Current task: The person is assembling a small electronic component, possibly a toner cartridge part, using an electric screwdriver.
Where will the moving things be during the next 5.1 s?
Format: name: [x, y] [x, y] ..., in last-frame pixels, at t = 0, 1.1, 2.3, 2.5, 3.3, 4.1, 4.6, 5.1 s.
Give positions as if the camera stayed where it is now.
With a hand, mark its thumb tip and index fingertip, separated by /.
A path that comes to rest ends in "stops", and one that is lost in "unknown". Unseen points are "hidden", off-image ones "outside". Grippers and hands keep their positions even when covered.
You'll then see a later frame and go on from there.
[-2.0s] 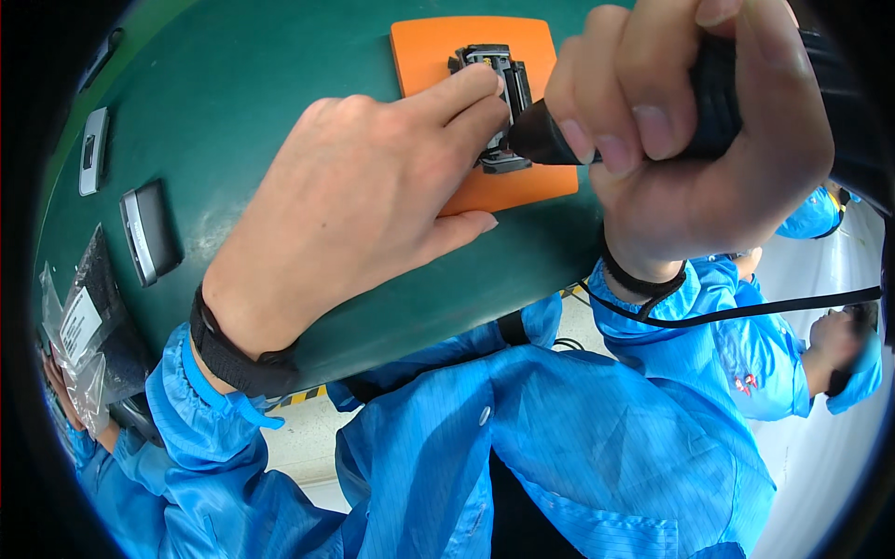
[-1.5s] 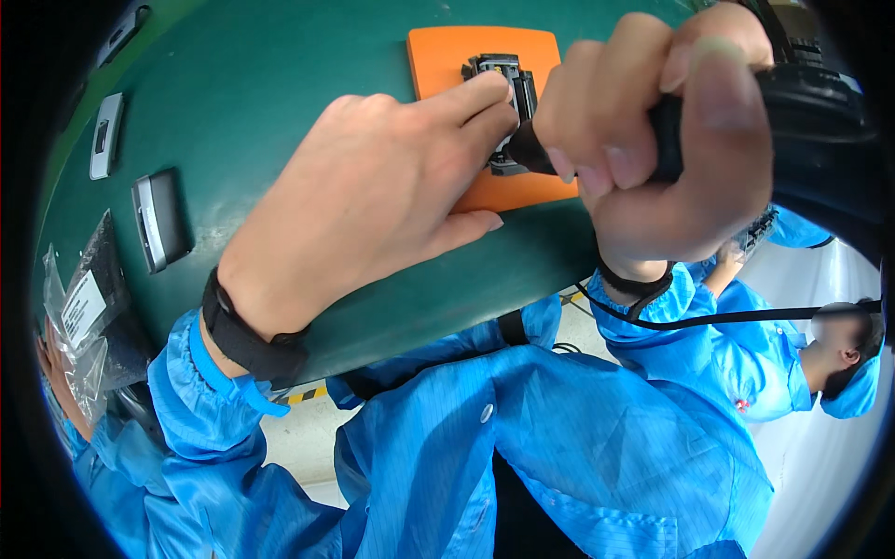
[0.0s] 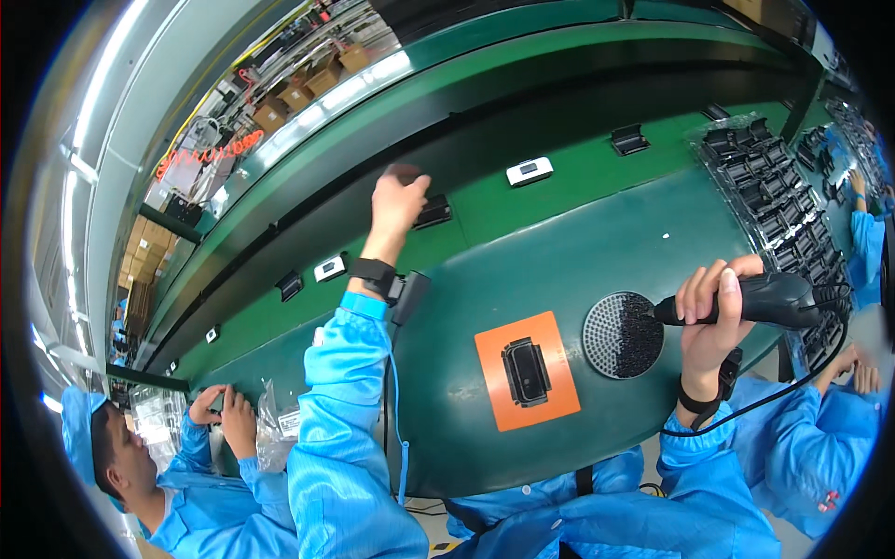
black electric screwdriver: [755, 300] [761, 297] [747, 303] [747, 304] [730, 307] [652, 299] [640, 308] [609, 323]
black and silver plastic housing: [330, 267] [330, 267] [501, 369] [504, 372] [528, 375] [525, 374] [528, 373] [531, 368]
left hand: [430, 180]/[416, 175] [402, 272]/[380, 259] [492, 366]/[505, 364] [494, 377]/[511, 358] [494, 394]/[509, 388] [512, 430]/[523, 398] [512, 434]/[520, 390] [512, 428]/[523, 397]
right hand: [728, 271]/[727, 277] [754, 267]/[747, 278] [730, 273]/[726, 271] [732, 273]/[728, 270] [740, 278]/[727, 280] [650, 265]/[621, 267] [631, 285]/[608, 285] [649, 274]/[586, 287]

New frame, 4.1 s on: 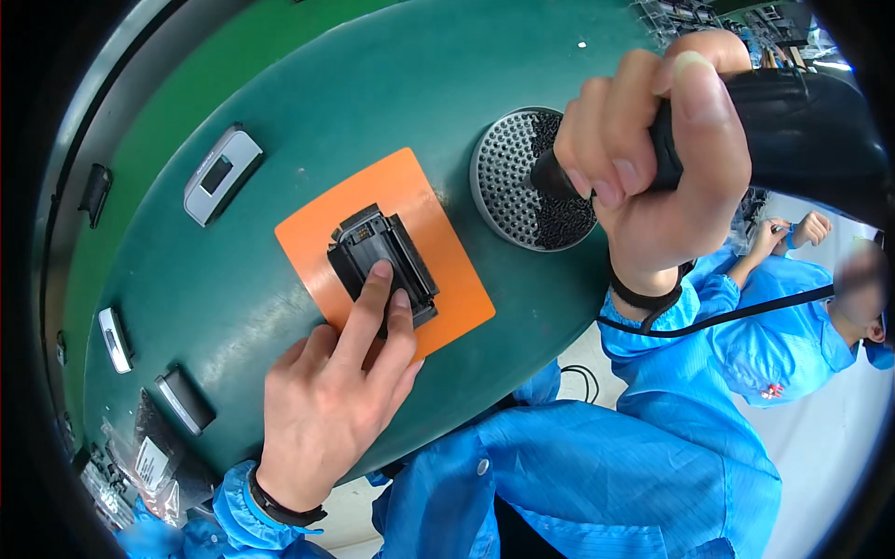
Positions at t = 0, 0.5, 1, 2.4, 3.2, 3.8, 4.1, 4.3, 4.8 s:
black electric screwdriver: [741, 133] [737, 148] [710, 180] [429, 279] [516, 203] [721, 114] [705, 123] [705, 125] [651, 379]
black and silver plastic housing: [383, 266] [387, 265] [396, 258] [396, 257] [397, 258] [386, 266] [391, 265] [385, 268] [403, 257]
left hand: [393, 360]/[394, 311] [396, 367]/[385, 301] [392, 358]/[393, 308] [388, 357]/[393, 319] [399, 355]/[397, 317] [407, 374]/[389, 301] [406, 376]/[389, 304] [402, 377]/[384, 304] [409, 373]/[407, 303]
right hand: [728, 59]/[661, 37] [702, 84]/[634, 70] unknown

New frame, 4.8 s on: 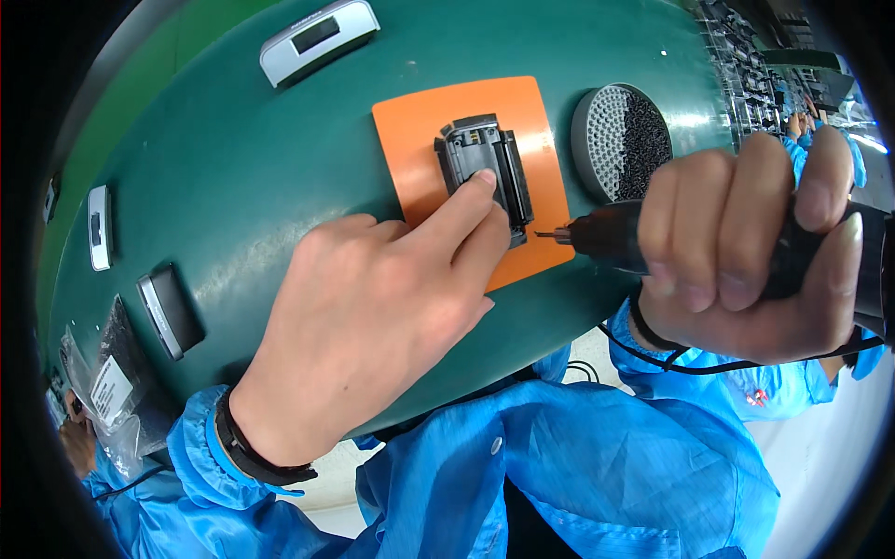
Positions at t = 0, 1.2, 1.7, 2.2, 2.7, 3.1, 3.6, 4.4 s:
black electric screwdriver: [769, 252] [730, 263] [796, 170] [778, 171] [777, 152] [806, 152] [693, 95] [657, 91]
black and silver plastic housing: [484, 179] [489, 176] [466, 190] [469, 192] [467, 187] [482, 182] [482, 176] [478, 174]
left hand: [453, 310]/[480, 225] [458, 302]/[473, 224] [452, 314]/[454, 228] [455, 318]/[454, 231] [449, 313]/[450, 227] [449, 307]/[464, 223] [446, 304]/[459, 225] [448, 296]/[452, 232]
right hand: [856, 243]/[823, 219] [790, 278]/[741, 217] [802, 146]/[772, 117] [792, 150]/[761, 124] [787, 128]/[753, 108] unknown

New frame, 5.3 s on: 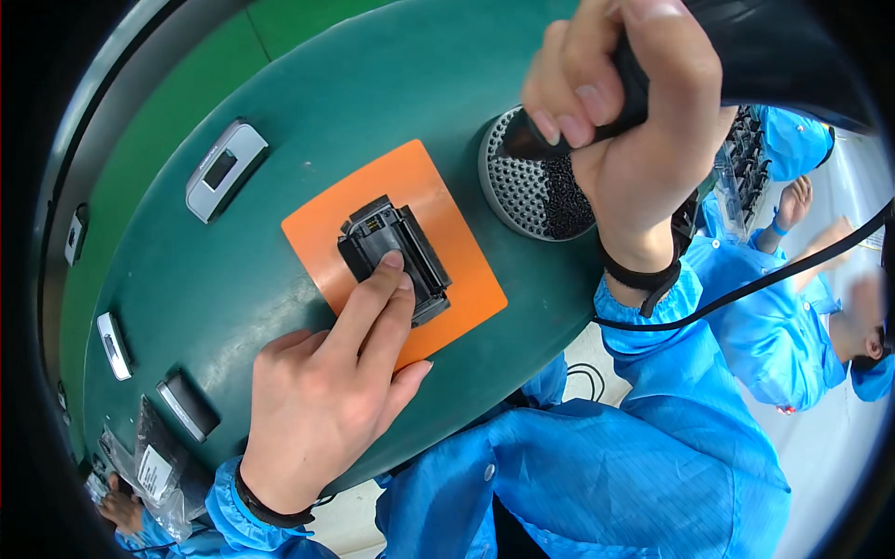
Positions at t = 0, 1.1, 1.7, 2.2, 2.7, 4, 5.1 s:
black electric screwdriver: [685, 70] [615, 477] [545, 443] [528, 488] [647, 474] [786, 255] [791, 232]
black and silver plastic housing: [394, 260] [416, 248] [424, 243] [424, 241] [419, 236] outside outside
black and silver plastic housing: [76, 233] [76, 233] [76, 233] [76, 233] [76, 233] [76, 233] [382, 300]
left hand: [401, 374]/[398, 298] [415, 382]/[394, 303] [417, 376]/[395, 298] [407, 369]/[394, 303] [422, 372]/[400, 302] [121, 115]/[94, 131] [346, 342]/[354, 343]
right hand: outside/[645, 34] [795, 464]/outside [704, 450]/[515, 522] [644, 483]/[460, 520] [474, 480]/[505, 389] [770, 221]/[736, 201] [743, 159]/[741, 154]

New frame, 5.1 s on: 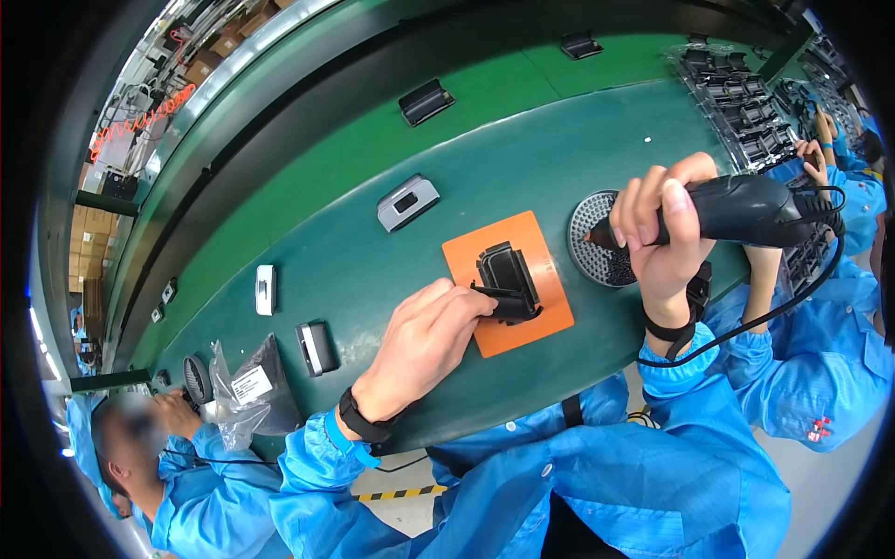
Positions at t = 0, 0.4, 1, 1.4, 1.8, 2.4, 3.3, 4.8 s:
black electric screwdriver: [713, 212] [661, 221] [718, 215] [699, 203] [705, 214] [663, 170] [638, 174] [520, 204]
black and silver plastic housing: [501, 298] [476, 316] [528, 283] [505, 277] [512, 284] [504, 285] [515, 281] [520, 270]
left hand: [472, 320]/[485, 303] [474, 343]/[472, 323] [515, 309]/[516, 300] [484, 301]/[493, 289] [480, 306]/[492, 294] [506, 351]/[499, 299] [504, 354]/[508, 301] [507, 348]/[511, 295]
right hand: [666, 183]/[671, 183] [589, 203]/[606, 211] [681, 189]/[678, 200] [655, 175]/[659, 176] [671, 184]/[670, 182] [652, 142]/[643, 157] [657, 132]/[614, 137] [532, 153]/[488, 180]

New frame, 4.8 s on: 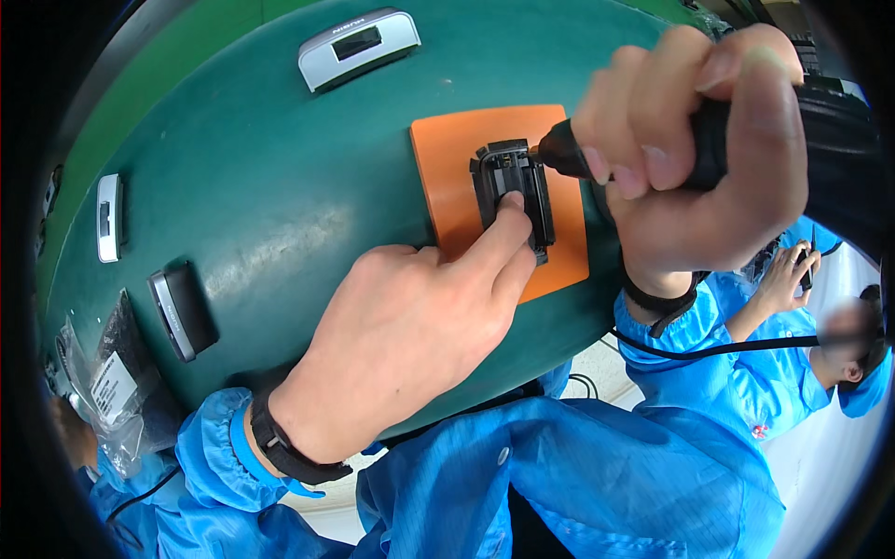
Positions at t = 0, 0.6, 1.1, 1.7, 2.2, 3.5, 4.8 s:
black electric screwdriver: [727, 147] [828, 173] [791, 141] [757, 90] [728, 81] [724, 125] [789, 167]
black and silver plastic housing: [512, 201] [500, 206] [491, 207] [476, 199] [486, 190] [513, 192] [499, 203]
left hand: [472, 316]/[497, 240] [468, 320]/[490, 241] [456, 325]/[486, 238] [450, 317]/[468, 229] [464, 310]/[476, 227] [474, 308]/[490, 234] [487, 316]/[490, 231]
right hand: [786, 96]/[716, 71] [854, 154]/[829, 122] [797, 97]/[766, 117] [748, 41]/[723, 63] unknown

